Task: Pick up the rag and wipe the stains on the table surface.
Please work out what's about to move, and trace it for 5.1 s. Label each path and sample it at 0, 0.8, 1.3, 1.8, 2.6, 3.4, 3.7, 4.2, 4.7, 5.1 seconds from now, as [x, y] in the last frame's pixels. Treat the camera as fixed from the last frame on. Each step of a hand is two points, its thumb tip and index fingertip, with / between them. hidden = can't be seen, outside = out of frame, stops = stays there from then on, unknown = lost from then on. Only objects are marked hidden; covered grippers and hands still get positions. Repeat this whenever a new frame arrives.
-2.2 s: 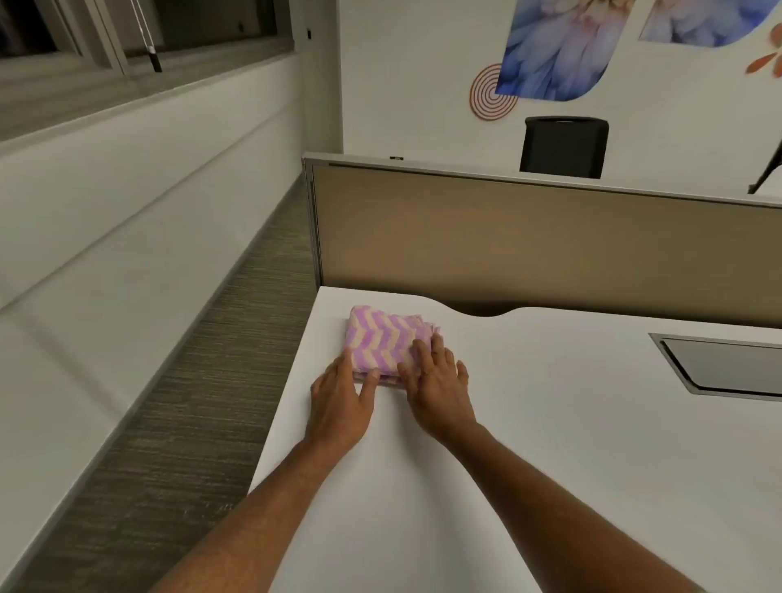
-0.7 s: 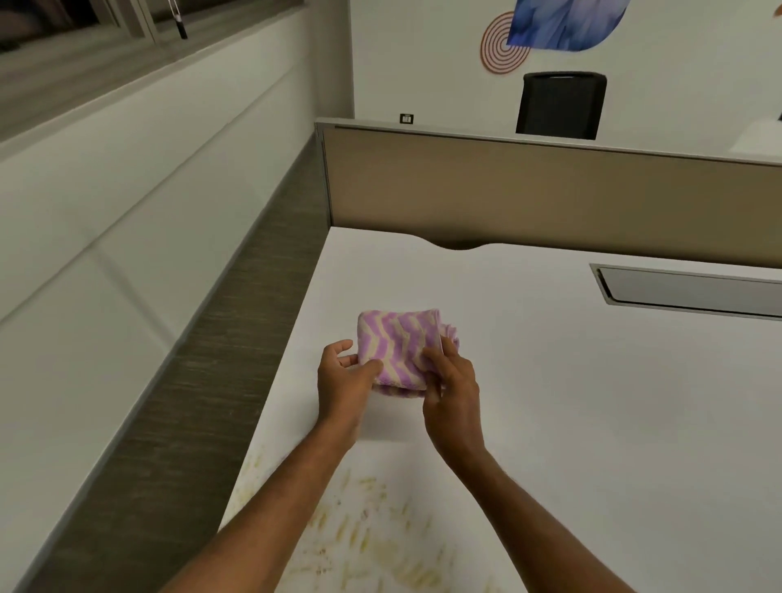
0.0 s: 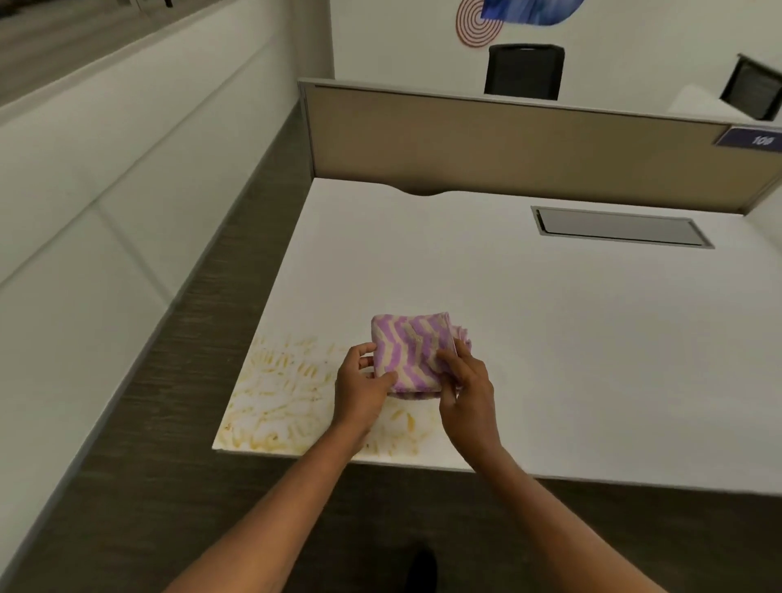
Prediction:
purple and cream zigzag rag: [417, 352] [480, 403] [487, 417] [484, 418] [484, 414] [476, 412] [438, 426] [440, 421] [401, 425] [445, 407]
left hand: [398, 365]/[378, 343] [473, 428]/[454, 402] [487, 447]/[460, 429] [417, 482]/[392, 460] [360, 486]/[312, 462] [373, 483]/[330, 456] [369, 484]/[326, 459] [369, 482]/[327, 457] [355, 486]/[317, 461] [346, 482]/[307, 457]
right hand: [446, 382]/[440, 351] [507, 422]/[498, 398] [492, 412]/[484, 387] [447, 429]/[462, 388] [438, 411]/[445, 387] [435, 416]/[441, 387] [406, 459]/[401, 419] [415, 459]/[428, 408] [387, 470]/[381, 424] [430, 438]/[428, 398]

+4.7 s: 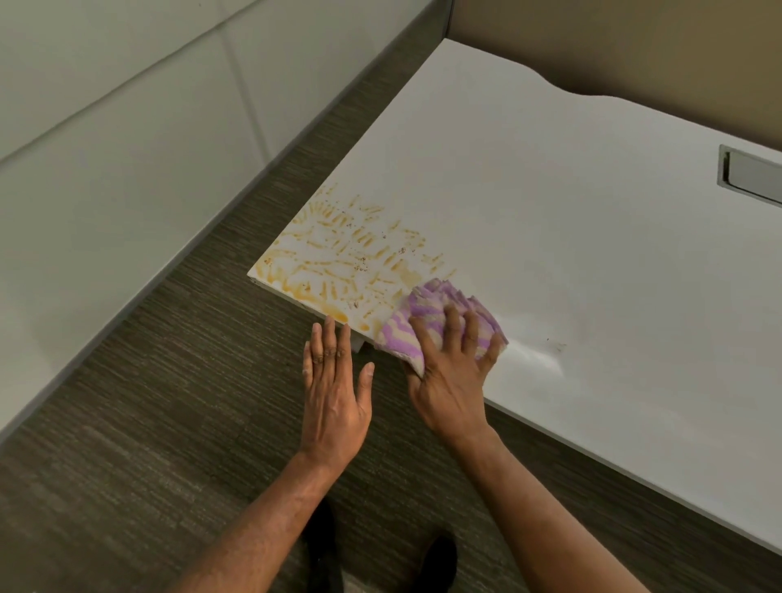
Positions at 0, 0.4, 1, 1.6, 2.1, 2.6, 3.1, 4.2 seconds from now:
purple and cream zigzag rag: [441, 328] [500, 329] [440, 326] [407, 306] [432, 306] [396, 305] [353, 292] [340, 267]
left hand: [369, 365]/[340, 324] [362, 357]/[331, 317] [345, 350]/[308, 308] [310, 335]/[270, 295] [301, 327]/[261, 290] [277, 322]/[246, 282] [266, 324]/[243, 279] [239, 328]/[226, 278]
right hand: [408, 366]/[419, 319] [468, 354]/[484, 314] [409, 368]/[414, 318] [358, 334]/[374, 285] [380, 308]/[401, 274] [365, 345]/[376, 291] [319, 332]/[321, 279] [292, 273]/[308, 237]

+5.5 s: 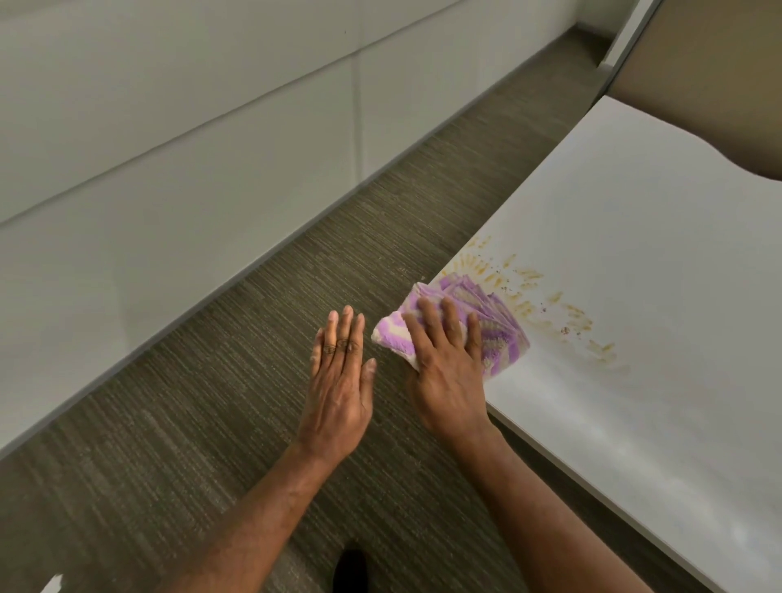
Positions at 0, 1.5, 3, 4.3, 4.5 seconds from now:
purple and cream zigzag rag: [453, 325] [642, 435] [653, 423] [602, 381] [610, 352]
left hand: [369, 359]/[357, 317] [457, 366]/[431, 315] [468, 355]/[438, 305] stops
right hand: [414, 357]/[412, 308] [590, 466]/[606, 422] [605, 448]/[629, 396] [559, 405]/[573, 361] [568, 365]/[591, 328]

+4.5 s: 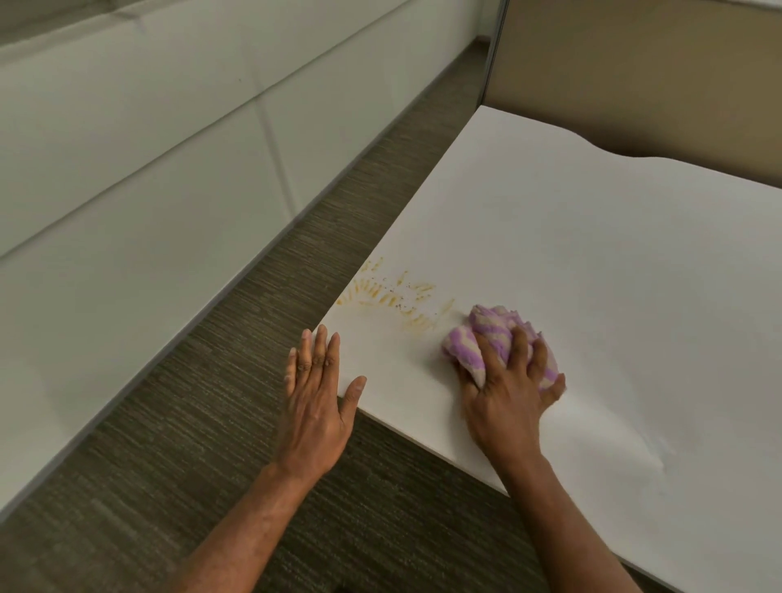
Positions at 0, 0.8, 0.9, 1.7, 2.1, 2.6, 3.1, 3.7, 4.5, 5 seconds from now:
purple and cream zigzag rag: [500, 348] [446, 358] [472, 351] [397, 325] [428, 306] [377, 270] [338, 331] [463, 366] [427, 261] [361, 303]
left hand: [361, 380]/[333, 334] [354, 371]/[328, 327] [350, 368]/[324, 323] [341, 363]/[321, 323] [336, 356]/[314, 318] [335, 356]/[305, 314] [299, 354]/[270, 313] [326, 363]/[299, 322] [340, 370]/[317, 326] [324, 358]/[295, 320]
right hand: [466, 369]/[480, 329] [423, 396]/[420, 347] [444, 384]/[447, 338] [372, 358]/[373, 313] [395, 326]/[406, 289] [349, 295]/[354, 258] [314, 371]/[307, 322] [432, 402]/[441, 347] [400, 278]/[412, 245] [333, 337]/[332, 292]

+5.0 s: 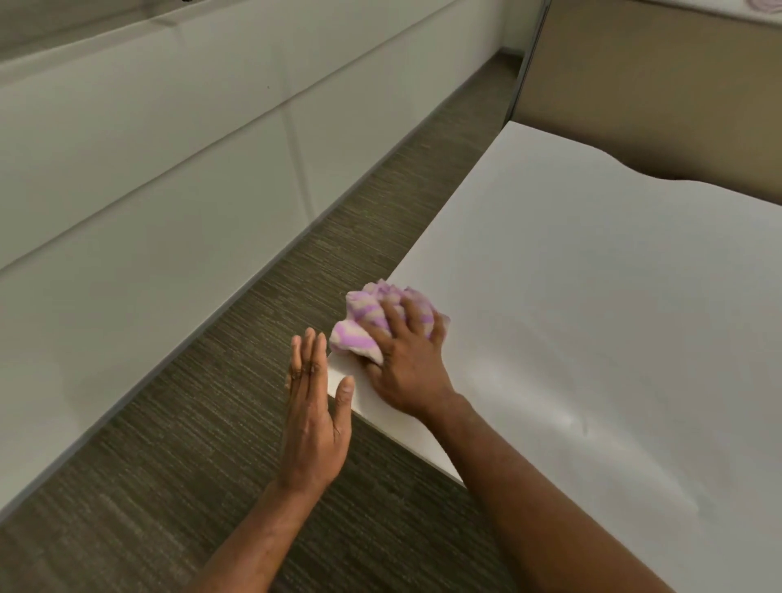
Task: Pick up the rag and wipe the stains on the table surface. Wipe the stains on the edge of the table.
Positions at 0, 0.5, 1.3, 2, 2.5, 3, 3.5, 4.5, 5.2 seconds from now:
purple and cream zigzag rag: [386, 320] [423, 402] [632, 509] [685, 576] outside outside outside [530, 517] [454, 470]
left hand: [349, 376]/[320, 335] [377, 403]/[351, 360] [461, 479]/[425, 418] [481, 579]/[424, 514] outside/[424, 582] outside outside [456, 582]/[407, 546] [402, 524]/[358, 492]
right hand: [357, 354]/[357, 307] [405, 453]/[390, 393] [600, 563]/[590, 484] outside/[643, 549] outside/[663, 576] outside outside [538, 577]/[501, 527] [457, 524]/[425, 477]

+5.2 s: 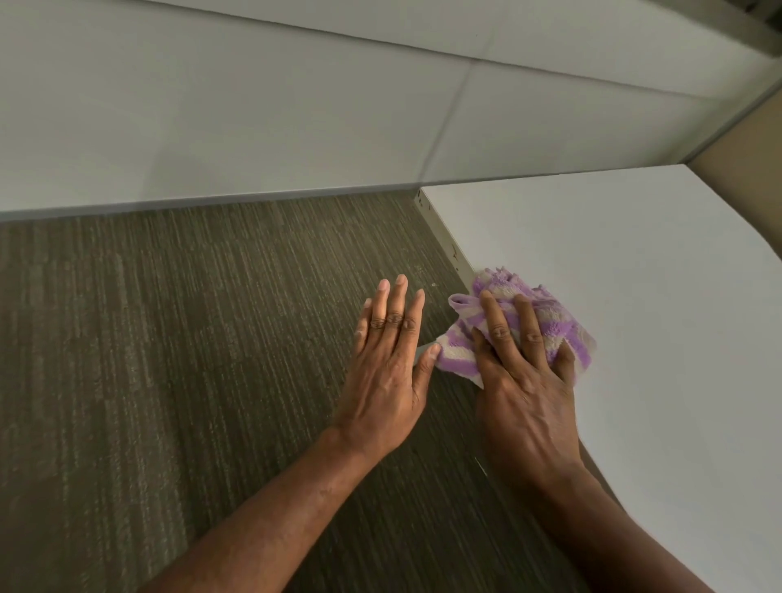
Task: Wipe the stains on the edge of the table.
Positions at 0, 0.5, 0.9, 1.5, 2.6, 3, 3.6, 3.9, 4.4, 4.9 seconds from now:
purple and cream zigzag rag: [514, 328] [482, 272] [459, 234] [445, 213] [480, 269] [477, 256] [439, 182] [472, 114] [546, 116] [570, 122]
left hand: [435, 340]/[414, 286] [412, 286]/[396, 235] [392, 254]/[383, 210] [379, 232]/[375, 192] [381, 233]/[377, 189] [391, 227]/[386, 186] [375, 212]/[361, 173] [403, 205]/[374, 163] [443, 207]/[417, 174] [454, 248]/[484, 209]
right hand: [483, 379]/[476, 324] [452, 316]/[444, 270] [420, 272]/[422, 231] [408, 247]/[408, 203] [449, 314]/[443, 264] [431, 293]/[436, 254] [390, 194]/[394, 163] [447, 102]/[455, 100] [544, 101]/[538, 116] [560, 112]/[571, 109]

